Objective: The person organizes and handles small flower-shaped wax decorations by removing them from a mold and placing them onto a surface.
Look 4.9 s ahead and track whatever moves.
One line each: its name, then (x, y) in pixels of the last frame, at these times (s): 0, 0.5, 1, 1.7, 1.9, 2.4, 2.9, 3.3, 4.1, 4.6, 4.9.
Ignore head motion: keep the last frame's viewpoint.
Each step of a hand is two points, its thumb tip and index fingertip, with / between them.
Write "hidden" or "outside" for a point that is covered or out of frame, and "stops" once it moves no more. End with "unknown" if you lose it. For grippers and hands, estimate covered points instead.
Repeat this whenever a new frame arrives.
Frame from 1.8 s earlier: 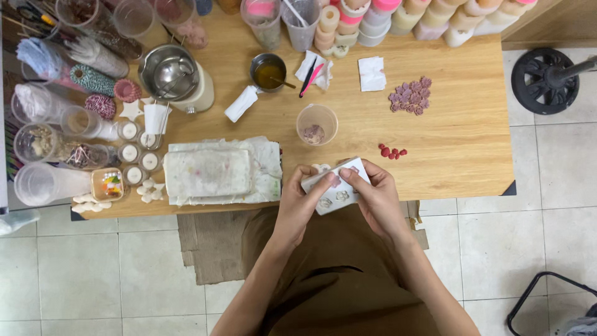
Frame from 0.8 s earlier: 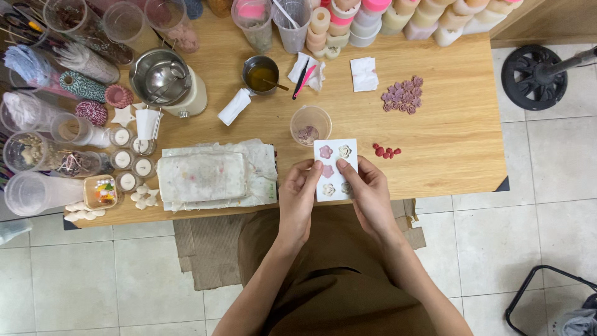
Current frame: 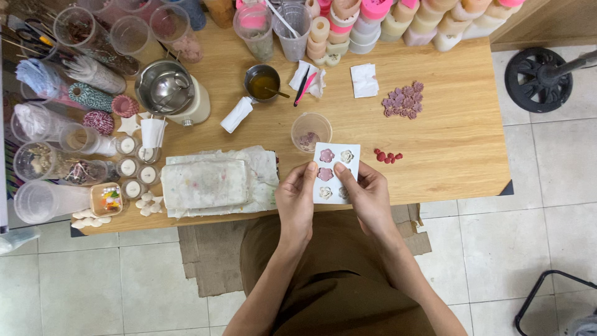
white silicone flower mold: (335, 174) (338, 175) (336, 176) (336, 174) (338, 173) (339, 176) (339, 170) (338, 169) (338, 168) (341, 167) (352, 177)
mauve wax flower: (325, 174) (327, 176) (324, 176) (324, 175) (325, 174) (328, 175) (328, 169) (328, 169) (331, 165) (334, 166) (347, 169)
mauve wax flower: (326, 155) (328, 157) (328, 158) (328, 155) (330, 154) (332, 156) (331, 151) (328, 150) (329, 148) (333, 149) (347, 157)
left hand: (313, 166)/(318, 163) (315, 168)/(321, 165) (313, 169)/(320, 166) (313, 166)/(321, 166) (314, 165)/(321, 162) (318, 164)/(325, 163) (318, 160)/(323, 160) (315, 160)/(322, 159) (318, 158)/(326, 158) (321, 156)/(329, 156) (334, 166)/(340, 167)
right hand: (339, 168)/(332, 166) (341, 168)/(335, 165) (340, 168)/(333, 166) (340, 165)/(332, 166) (342, 165)/(333, 168) (343, 169)/(336, 167) (342, 169)/(337, 164) (341, 170)/(338, 160) (338, 168)/(340, 158) (335, 175)/(340, 156) (353, 174)/(357, 160)

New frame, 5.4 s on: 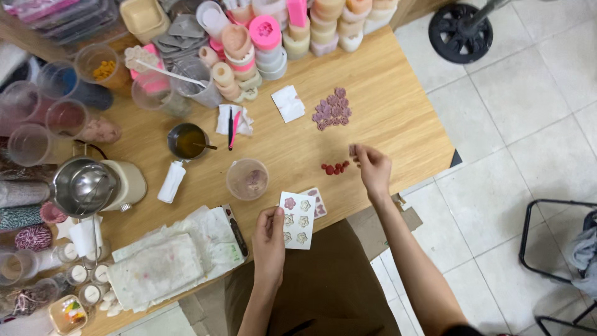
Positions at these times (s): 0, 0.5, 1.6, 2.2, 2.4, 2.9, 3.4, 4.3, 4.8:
white silicone flower mold: (297, 220) (301, 214) (295, 217) (281, 233) (277, 241) (269, 245) (262, 239) (268, 249) (270, 243)
mauve wax flower: (354, 150) (326, 133) stops
mauve wax flower: (289, 203) (294, 198) (284, 205) (266, 227) (261, 232) (254, 238) (246, 232) (257, 239) (261, 233)
left hand: (279, 212)/(286, 213) (283, 204)/(291, 206) (276, 215)/(282, 213) (259, 229)/(269, 222) (256, 231)/(266, 226) (251, 235)/(261, 230) (238, 234)/(250, 231) (244, 235)/(257, 236) (245, 229)/(258, 228)
right hand: (359, 148)/(355, 147) (339, 127)/(337, 122) (308, 183)/(299, 181) (282, 234)/(285, 206) (275, 246)/(271, 235) (263, 251)/(264, 246) (244, 187)/(247, 184) (265, 237)/(263, 227) (270, 229)/(267, 222)

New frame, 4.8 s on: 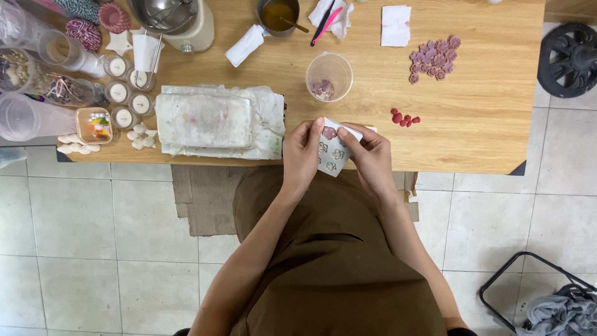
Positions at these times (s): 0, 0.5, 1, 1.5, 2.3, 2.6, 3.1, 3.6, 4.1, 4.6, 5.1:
white silicone flower mold: (334, 147) (334, 148) (333, 150) (334, 152) (330, 149) (332, 148) (333, 150) (337, 144) (351, 97) (358, 71) (356, 72)
mauve wax flower: (329, 133) (330, 132) (329, 132) (328, 133) (324, 129) (324, 131) (325, 133) (328, 126) (341, 86) hidden hidden
left hand: (320, 120)/(328, 127) (319, 120)/(329, 125) (319, 121)/(330, 125) (320, 121)/(330, 125) (312, 122)/(324, 122) (313, 121)/(325, 123) (315, 121)/(327, 128) (319, 115)/(332, 117) (317, 81)/(334, 83) (329, 76)/(330, 72) (343, 65)/(343, 60)
right hand: (343, 132)/(339, 125) (344, 129)/(339, 125) (344, 130)/(336, 127) (344, 130)/(335, 128) (339, 125)/(326, 126) (339, 127)/(331, 128) (337, 132)/(342, 116) (337, 120)/(340, 113) (354, 82)/(365, 69) (360, 68)/(366, 49) (362, 70)/(364, 53)

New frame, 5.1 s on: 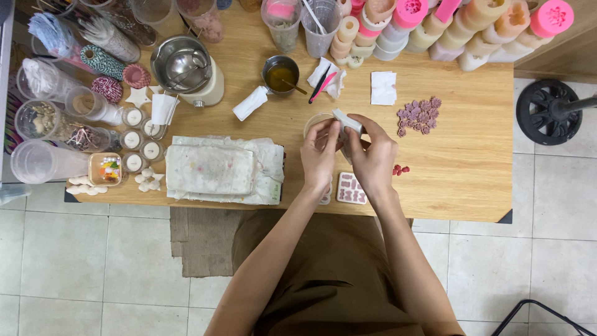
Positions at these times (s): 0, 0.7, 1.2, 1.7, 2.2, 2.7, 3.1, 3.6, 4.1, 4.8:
white silicone flower mold: (347, 131) (348, 143) (335, 149) (335, 154) (334, 159) (334, 161) (334, 163) (328, 155) (300, 137) (330, 164)
left hand: (336, 125)/(336, 120) (336, 130)/(341, 132) (325, 134)/(333, 133) (327, 136)/(335, 134) (327, 138)/(333, 137) (329, 140)/(336, 138) (332, 145)/(335, 141) (329, 137)/(326, 137) (291, 119)/(290, 122) (316, 150)/(317, 148)
right hand: (352, 130)/(353, 116) (363, 132)/(371, 114) (340, 141)/(346, 126) (342, 142)/(342, 131) (345, 144)/(343, 136) (345, 147)/(345, 141) (348, 150)/(347, 144) (348, 141)/(345, 137) (337, 136)/(332, 131) (347, 162)/(343, 153)

